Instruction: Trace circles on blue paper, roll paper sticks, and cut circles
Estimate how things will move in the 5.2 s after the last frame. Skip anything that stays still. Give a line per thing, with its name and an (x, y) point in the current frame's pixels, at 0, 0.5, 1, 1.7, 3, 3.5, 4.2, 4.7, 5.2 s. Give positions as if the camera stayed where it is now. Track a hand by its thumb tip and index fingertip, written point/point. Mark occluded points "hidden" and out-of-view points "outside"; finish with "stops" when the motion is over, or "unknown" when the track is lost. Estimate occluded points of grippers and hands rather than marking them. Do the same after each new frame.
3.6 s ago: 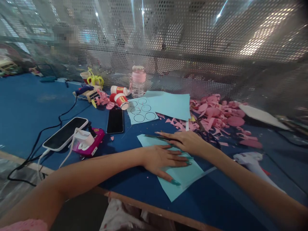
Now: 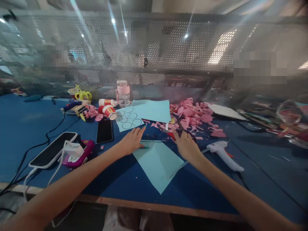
rolled blue paper stick: (151, 141) (149, 138) (151, 132) (137, 126) (138, 131) (135, 128) (137, 118) (136, 135) (151, 130)
cut light blue paper sheet: (159, 163) (159, 163) (159, 163) (148, 154) (151, 153) stops
left hand: (145, 144)/(145, 128) (140, 140)/(145, 138) (142, 135)/(144, 134) (133, 129)/(132, 128) (131, 137)/(132, 132) (129, 135)/(130, 132) (142, 129)/(139, 128) (147, 136)/(147, 131) (138, 128)/(136, 116)

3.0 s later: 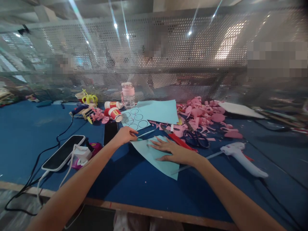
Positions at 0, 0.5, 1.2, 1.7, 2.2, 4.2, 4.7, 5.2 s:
rolled blue paper stick: (145, 133) (142, 130) (144, 120) (143, 138) (159, 132) (150, 127) stops
dark blue-handled scissors: (194, 136) (194, 136) (194, 136) (194, 136) (194, 136) hidden (190, 134) (186, 141)
left hand: (138, 140)/(139, 135) (136, 137)/(136, 134) (149, 131)/(146, 130) (154, 139)/(155, 133) (145, 131)/(142, 118) (151, 131)/(151, 136) (142, 129)/(145, 127) (139, 128)/(144, 125)
right hand: (159, 161)/(149, 145) (159, 162)/(149, 146) (165, 134)/(157, 137) (163, 135)/(163, 143) (172, 133)/(170, 139) unknown

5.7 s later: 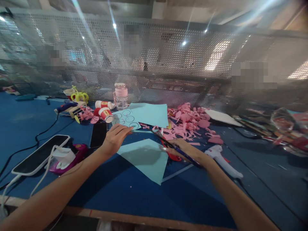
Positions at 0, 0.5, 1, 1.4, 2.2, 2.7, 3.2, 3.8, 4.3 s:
rolled blue paper stick: (141, 132) (142, 132) (141, 134) (140, 136) (145, 144) (152, 143) (151, 139) (149, 145) (144, 140)
dark blue-handled scissors: (172, 146) (173, 146) (173, 147) (171, 149) (159, 145) (162, 139) (170, 140) (172, 140) (178, 137)
left hand: (129, 132)/(134, 128) (130, 133)/(134, 130) (131, 133)/(134, 127) (131, 134)/(134, 127) (138, 142)/(139, 136) (138, 136)/(128, 120) (139, 140)/(143, 138) (142, 147)/(144, 144) (146, 145)/(145, 146)
right hand: (163, 149)/(173, 152) (163, 150)/(173, 152) (164, 153)/(174, 154) (166, 157)/(173, 158) (149, 153)/(152, 154) (152, 143)/(155, 146) (158, 139)/(160, 146) (159, 139)/(163, 143) (176, 130)/(165, 140)

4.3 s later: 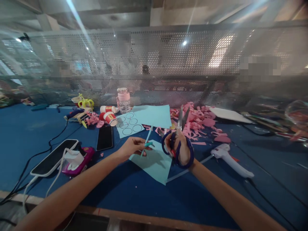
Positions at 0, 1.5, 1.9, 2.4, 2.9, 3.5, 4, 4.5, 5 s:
rolled blue paper stick: (147, 141) (124, 124) (124, 125) (125, 125) (126, 127) (127, 128) (129, 128) (129, 130) (131, 132)
dark blue-handled scissors: (180, 136) (159, 150) (158, 150) (159, 149) (160, 150) (160, 150) (165, 150) (165, 136) (168, 137)
left hand: (149, 146)/(148, 147) (131, 127)/(129, 126) (132, 127)/(128, 127) (132, 128)/(128, 128) (133, 129)/(127, 131) (137, 131)/(131, 132) (132, 128)/(128, 130) (134, 129)/(128, 132) (138, 133)/(133, 134)
right hand: (177, 129)/(168, 140) (153, 157)/(165, 160) (153, 157)/(166, 160) (154, 157)/(169, 159) (155, 156)/(169, 159) (152, 157)/(169, 158) (158, 155)/(170, 157) (169, 141)/(176, 140) (169, 135)/(172, 134)

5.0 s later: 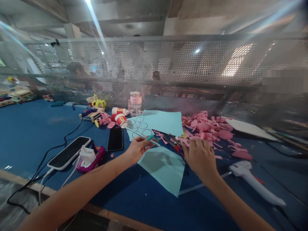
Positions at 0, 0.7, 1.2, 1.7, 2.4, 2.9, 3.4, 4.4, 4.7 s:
rolled blue paper stick: (144, 137) (162, 149) (162, 146) (156, 140) (156, 141) (159, 145) stops
dark blue-handled scissors: (181, 147) (188, 150) (192, 153) stops
white hot glue gun: (252, 179) (252, 179) (252, 179) (252, 179) (243, 141) (189, 143) (186, 144) stops
left hand: (152, 139)/(145, 139) (154, 152)/(156, 147) (160, 157)/(160, 152) (157, 151)/(156, 149) (158, 152)/(157, 149) (160, 156)/(159, 153) stops
right hand: (183, 144)/(186, 144) (172, 146)/(175, 152) unknown

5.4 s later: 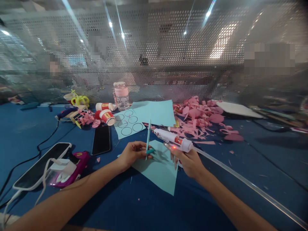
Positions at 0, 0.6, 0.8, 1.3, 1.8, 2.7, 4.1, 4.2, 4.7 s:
rolled blue paper stick: (148, 139) (147, 136) (147, 136) (146, 135) (145, 134) (146, 136) (153, 138) (156, 138) (158, 137)
white hot glue gun: (174, 140) (171, 141) (171, 141) (169, 142) (168, 144) (181, 137) (222, 162) stops
left hand: (151, 152)/(150, 148) (151, 150)/(150, 147) (151, 150)/(149, 147) (149, 149)/(148, 146) (149, 148)/(147, 145) (150, 148)/(148, 146) (150, 151)/(152, 151) (151, 153)/(153, 153) (152, 155)/(156, 152)
right hand: (167, 146)/(170, 155) (166, 148)/(165, 155) (166, 148)/(165, 154) (165, 149)/(167, 158) (163, 151)/(164, 156) (173, 142)/(173, 146) (169, 131)/(168, 135) stops

